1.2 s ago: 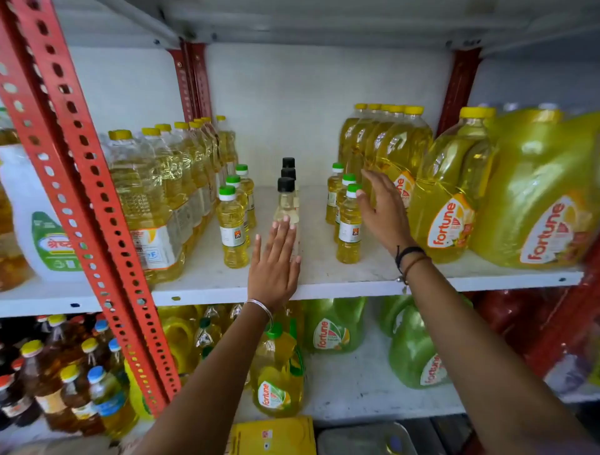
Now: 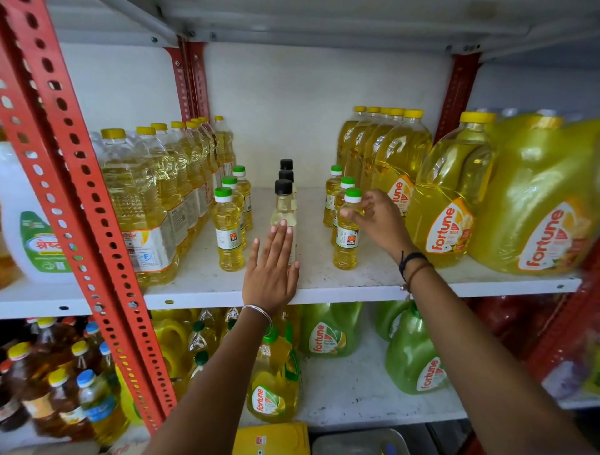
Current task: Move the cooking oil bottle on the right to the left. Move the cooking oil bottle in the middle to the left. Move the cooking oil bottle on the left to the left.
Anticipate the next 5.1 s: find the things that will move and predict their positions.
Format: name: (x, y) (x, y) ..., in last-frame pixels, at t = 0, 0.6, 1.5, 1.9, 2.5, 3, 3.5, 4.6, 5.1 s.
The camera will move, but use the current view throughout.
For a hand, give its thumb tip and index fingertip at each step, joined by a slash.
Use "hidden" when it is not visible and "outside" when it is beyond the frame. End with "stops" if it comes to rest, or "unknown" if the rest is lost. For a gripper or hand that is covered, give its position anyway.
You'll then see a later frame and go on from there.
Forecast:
small green-capped oil bottle: (348, 233) (354, 238) (362, 242) stops
small black-capped oil bottle: (284, 216) (284, 216) (284, 216) (284, 216) (279, 231) (280, 232) (286, 243) (293, 235) (293, 235)
left hand: (295, 259)/(285, 226) (296, 259)/(285, 227) (271, 258)/(259, 227) (241, 263)/(233, 230) (243, 265)/(234, 231) (243, 264)/(234, 230) (243, 265)/(234, 231) (172, 226)/(158, 188) (173, 228)/(160, 190)
right hand: (341, 210)/(357, 197) (344, 239)/(355, 224) (370, 216)/(392, 206) (282, 210)/(293, 193) (274, 211)/(287, 205) (276, 211)/(285, 207) (281, 219)/(284, 211) (220, 200)/(238, 193) (203, 218)/(222, 209)

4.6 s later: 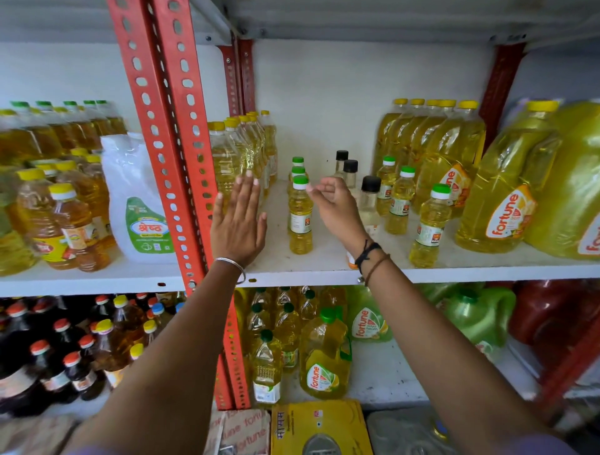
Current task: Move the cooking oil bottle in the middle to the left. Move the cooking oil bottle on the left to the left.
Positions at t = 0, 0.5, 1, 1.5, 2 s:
small green-capped oil bottle: (300, 218) (296, 218) (294, 219) (293, 220) (292, 230)
right hand: (307, 186)/(318, 180) (283, 204)/(296, 196) (286, 200)/(303, 193) (289, 196)/(292, 191) (288, 202)/(293, 198)

